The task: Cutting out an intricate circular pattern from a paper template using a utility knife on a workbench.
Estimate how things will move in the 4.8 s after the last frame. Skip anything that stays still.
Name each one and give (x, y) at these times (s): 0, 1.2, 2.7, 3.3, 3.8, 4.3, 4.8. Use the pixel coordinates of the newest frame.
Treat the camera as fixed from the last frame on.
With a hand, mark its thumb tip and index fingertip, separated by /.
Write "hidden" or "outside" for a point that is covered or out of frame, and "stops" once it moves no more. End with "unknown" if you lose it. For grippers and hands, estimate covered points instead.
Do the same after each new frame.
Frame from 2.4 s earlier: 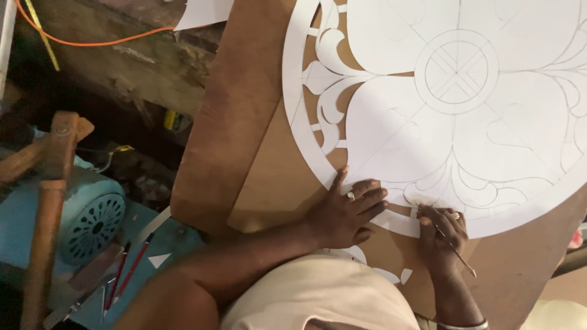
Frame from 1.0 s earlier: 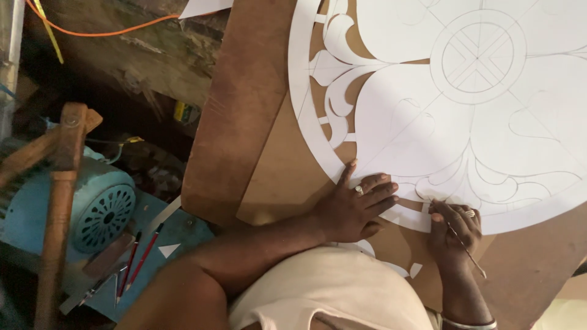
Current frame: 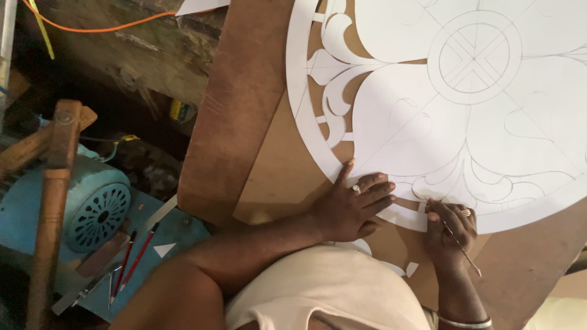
white circular paper template: (456, 105) (456, 105) (444, 140) (431, 142) (401, 136) (396, 135) (387, 135)
flat metal utility knife: (454, 237) (456, 237) (571, 248) outside outside outside outside
left hand: (377, 228)/(389, 199) (377, 228)/(388, 199) (381, 218)/(391, 187) (382, 219)/(393, 188) (394, 213)/(410, 179) (402, 208)/(421, 176) (412, 209)/(428, 177)
right hand: (430, 207)/(431, 200) (431, 205)/(431, 199) (578, 231)/(556, 205) outside outside outside/(586, 181) (579, 208)/(572, 202)

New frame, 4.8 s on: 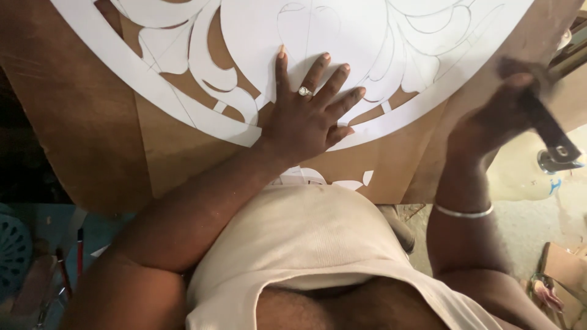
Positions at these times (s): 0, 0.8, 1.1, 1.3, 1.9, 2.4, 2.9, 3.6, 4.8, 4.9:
flat metal utility knife: (541, 115) (434, 87) (433, 87) (433, 86) (432, 86) (433, 85) (434, 83) (430, 85) (424, 88) (423, 89)
right hand: (520, 75)/(513, 71) (398, 75)/(392, 75) (399, 74)/(391, 75) (398, 75)/(391, 76) (398, 74)/(390, 75) (398, 74)/(391, 75) (398, 72)/(391, 74) (393, 73)/(386, 77) (386, 80)/(381, 83) (386, 81)/(381, 83)

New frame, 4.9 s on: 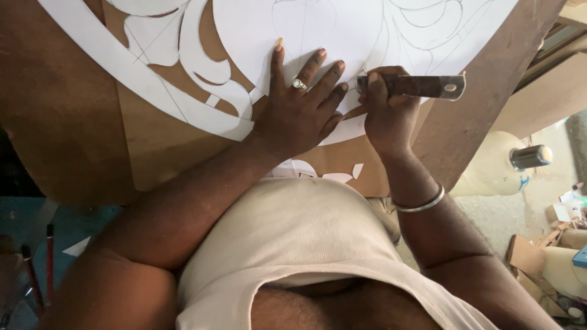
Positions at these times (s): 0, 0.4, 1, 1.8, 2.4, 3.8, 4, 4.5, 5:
flat metal utility knife: (411, 85) (410, 88) (405, 92) (403, 91) (411, 92) (427, 109) (427, 109) (428, 110) (427, 113)
left hand: (342, 116)/(341, 86) (342, 116)/(341, 86) (341, 116)/(342, 86) (340, 115)/(342, 85) (336, 115)/(339, 82) (339, 95)/(336, 88) (339, 98)/(337, 93) (349, 87)/(353, 77) (345, 91)/(349, 80)
right hand: (374, 77)/(370, 79) (374, 79)/(369, 79) (370, 84)/(366, 83) (370, 88)/(366, 84) (370, 87)/(368, 82) (392, 92)/(390, 85) (393, 91)/(391, 85) (394, 94)/(391, 88) (393, 96)/(392, 90)

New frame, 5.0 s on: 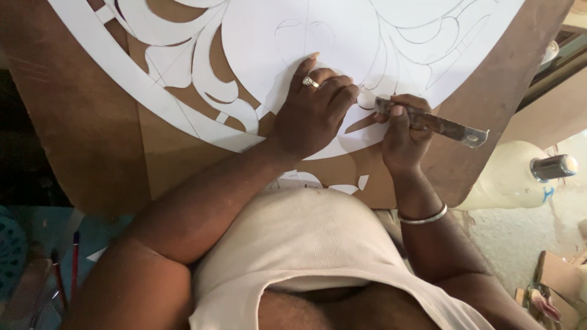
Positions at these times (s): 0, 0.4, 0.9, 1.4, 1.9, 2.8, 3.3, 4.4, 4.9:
white circular paper template: (290, 58) (290, 58) (290, 58) (296, 57) (310, 58) (327, 55) (384, 56) (409, 57) (404, 56)
flat metal utility knife: (431, 122) (430, 124) (425, 128) (418, 138) (412, 147) (410, 125) (381, 172) (360, 93) (329, 84)
left hand: (349, 100)/(353, 89) (351, 117)/(356, 93) (345, 130)/(344, 84) (346, 137)/(348, 95) (348, 142)/(352, 103) (333, 147)/(337, 87) (326, 108)/(331, 36) unknown
right hand: (397, 105)/(396, 99) (397, 107)/(395, 100) (392, 113)/(391, 105) (383, 123)/(381, 116) (379, 134)/(379, 125) (405, 105)/(408, 85) (369, 156)/(366, 136) (346, 88)/(341, 61) (332, 71)/(329, 39)

